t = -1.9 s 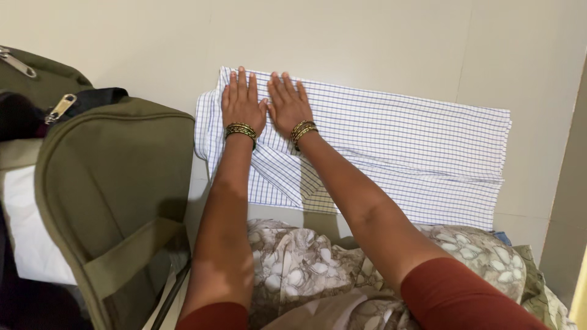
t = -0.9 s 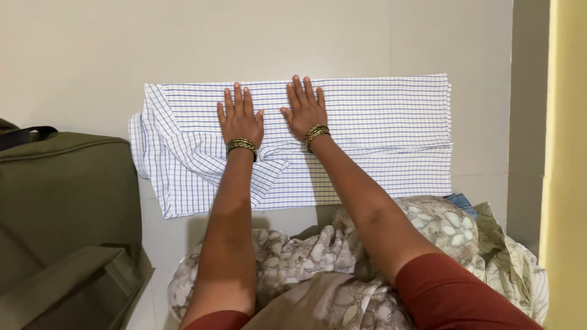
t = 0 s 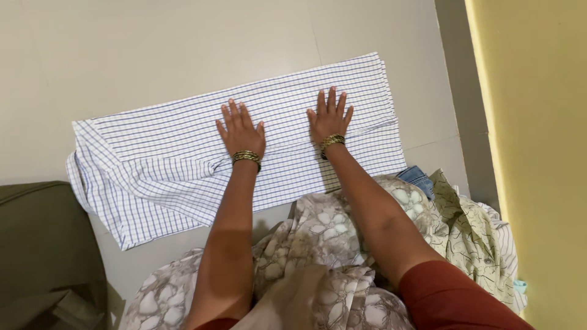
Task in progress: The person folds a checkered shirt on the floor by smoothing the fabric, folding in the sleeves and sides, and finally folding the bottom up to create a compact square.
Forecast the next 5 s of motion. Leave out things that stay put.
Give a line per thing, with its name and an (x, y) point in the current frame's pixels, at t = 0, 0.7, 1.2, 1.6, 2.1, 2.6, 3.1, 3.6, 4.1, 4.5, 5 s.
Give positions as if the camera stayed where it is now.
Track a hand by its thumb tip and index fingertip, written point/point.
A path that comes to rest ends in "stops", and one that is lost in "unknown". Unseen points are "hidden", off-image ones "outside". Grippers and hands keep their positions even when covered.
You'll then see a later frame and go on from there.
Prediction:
white and blue checkered shirt: (246, 147) (246, 147) (246, 147) (246, 147) (252, 164) (251, 161) (245, 169) (241, 167) (253, 149) (249, 147) (240, 154)
left hand: (265, 122)/(245, 103) (291, 125)/(276, 103) (266, 165)/(247, 141) (218, 174)/(214, 168) (186, 167)/(187, 160) (208, 184)/(195, 162) (159, 188)/(157, 185) (155, 173)/(162, 181) (169, 155)/(155, 166) (173, 158)/(159, 157) (135, 134)/(130, 127)
right hand: (307, 110)/(318, 91) (345, 88)/(357, 70) (357, 124)/(376, 106) (329, 137)/(341, 120) (242, 191)/(234, 158) (230, 161)/(226, 157) (229, 170)/(229, 168) (215, 152)/(213, 149) (222, 148)/(226, 124) (222, 144)/(217, 140) (216, 119)/(209, 110)

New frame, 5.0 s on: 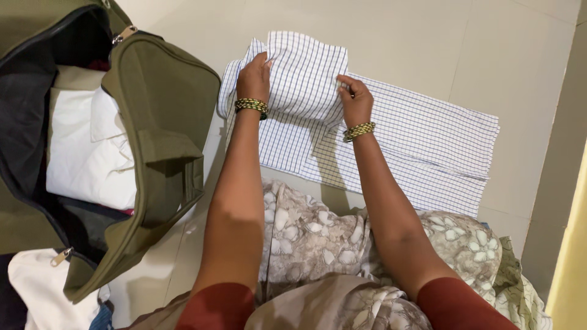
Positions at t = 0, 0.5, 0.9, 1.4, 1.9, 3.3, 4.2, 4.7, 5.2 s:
white and blue checkered shirt: (358, 133) (363, 138) (364, 133) (366, 136) (377, 124) stops
left hand: (268, 67)/(265, 59) (266, 79)/(250, 60) (262, 98)/(256, 67) (270, 77)/(275, 68) (291, 85)/(287, 64) (294, 103)/(284, 76) (311, 82)/(312, 55) (302, 82)/(291, 56) (294, 117)/(293, 91)
right hand: (338, 91)/(338, 80) (334, 107)/(339, 95) (330, 130)/(331, 107) (330, 113)/(327, 96) (287, 80)/(296, 64) (330, 100)/(346, 83) (303, 70)/(312, 56) (324, 81)/(343, 64) (310, 120)/(318, 100)

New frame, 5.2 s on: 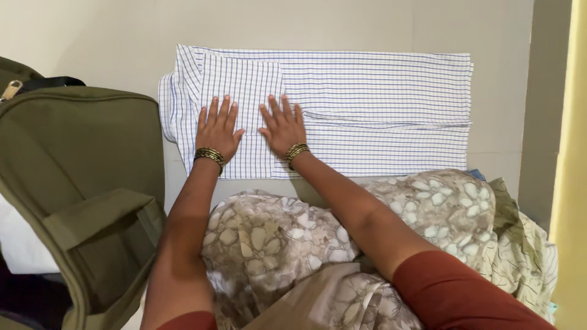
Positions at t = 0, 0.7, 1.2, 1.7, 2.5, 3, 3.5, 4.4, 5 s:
white and blue checkered shirt: (319, 115) (319, 115) (319, 115) (323, 122) (300, 126) (282, 122) (274, 120) (280, 119) (286, 113)
left hand: (243, 130)/(234, 104) (298, 142)/(295, 117) (292, 142)/(290, 120) (297, 141)/(296, 120) (285, 115)/(287, 112) (286, 113)/(289, 111) (291, 117)/(275, 109) (290, 98)/(280, 93) (304, 93)/(295, 105)
right hand: (260, 129)/(263, 106) (350, 133)/(357, 110) (434, 110)/(444, 107) (431, 123)/(447, 121) (374, 102)/(382, 89) (311, 119)/(315, 107) (353, 118)/(357, 108) (357, 128)/(367, 117) (329, 113)/(328, 100)

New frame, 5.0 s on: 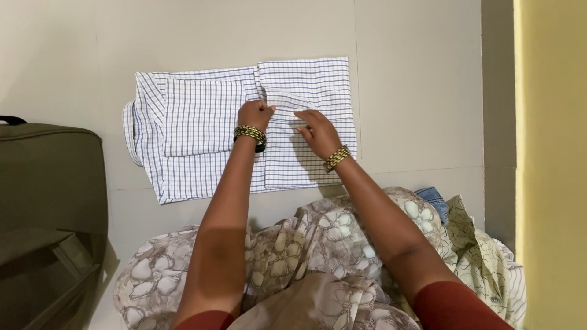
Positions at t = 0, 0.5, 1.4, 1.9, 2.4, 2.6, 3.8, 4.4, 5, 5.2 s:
left hand: (276, 108)/(267, 120) (276, 110)/(271, 125) (293, 101)/(290, 94) (294, 95)/(282, 75) (301, 125)/(291, 102) (296, 142)/(286, 120) (308, 162)/(296, 141) (307, 150)/(302, 129) (303, 148)/(288, 128) (304, 137)/(298, 113)
right hand: (298, 128)/(297, 115) (288, 125)/(288, 121) (319, 91)/(314, 81) (311, 90)/(319, 70) (316, 122)/(318, 104) (309, 142)/(315, 121) (326, 158)/(336, 136) (311, 153)/(312, 133) (336, 132)/(355, 119) (302, 131)/(307, 112)

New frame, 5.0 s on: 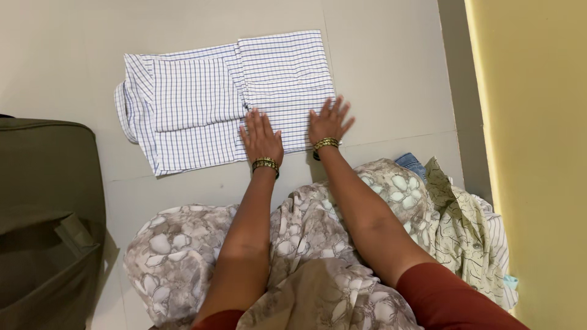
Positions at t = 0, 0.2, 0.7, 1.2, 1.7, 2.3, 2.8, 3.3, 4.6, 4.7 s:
left hand: (279, 131)/(263, 113) (279, 120)/(271, 97) (284, 122)/(267, 102) (287, 130)/(272, 112) (285, 130)/(269, 111) (280, 129)/(258, 110) (282, 120)/(273, 100) (284, 133)/(272, 111) (287, 105)/(270, 85) (284, 96)/(266, 80)
right hand: (309, 112)/(326, 98) (277, 115)/(280, 96) (305, 112)/(316, 94) (281, 130)/(283, 111) (303, 123)/(315, 105) (293, 115)/(304, 95) (286, 118)/(290, 99) (298, 115)/(306, 101) (295, 92)/(308, 72) (301, 84)/(315, 67)

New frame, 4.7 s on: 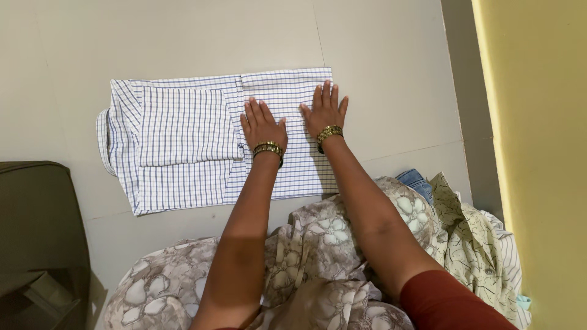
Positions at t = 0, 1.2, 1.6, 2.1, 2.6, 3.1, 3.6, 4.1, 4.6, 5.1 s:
white and blue checkered shirt: (222, 140) (238, 164) (270, 164) (241, 163) (231, 159) (230, 155) (254, 141) (258, 137) stops
left hand: (283, 118)/(263, 100) (243, 172)/(226, 153) (272, 167)/(263, 154) (189, 149)/(195, 146) (195, 146)/(203, 152) (193, 164)/(184, 163) (226, 168)/(216, 155) (266, 149)/(250, 130) (252, 163)/(229, 143) (269, 160)/(250, 140)
right hand: (301, 104)/(316, 85) (324, 147)/(334, 146) (355, 133)/(356, 131) (282, 117)/(287, 105) (205, 166)/(205, 155) (232, 183)/(229, 169) (293, 192)/(287, 174) (277, 150)/(274, 138) (271, 159)/(278, 134) (266, 164)/(268, 142)

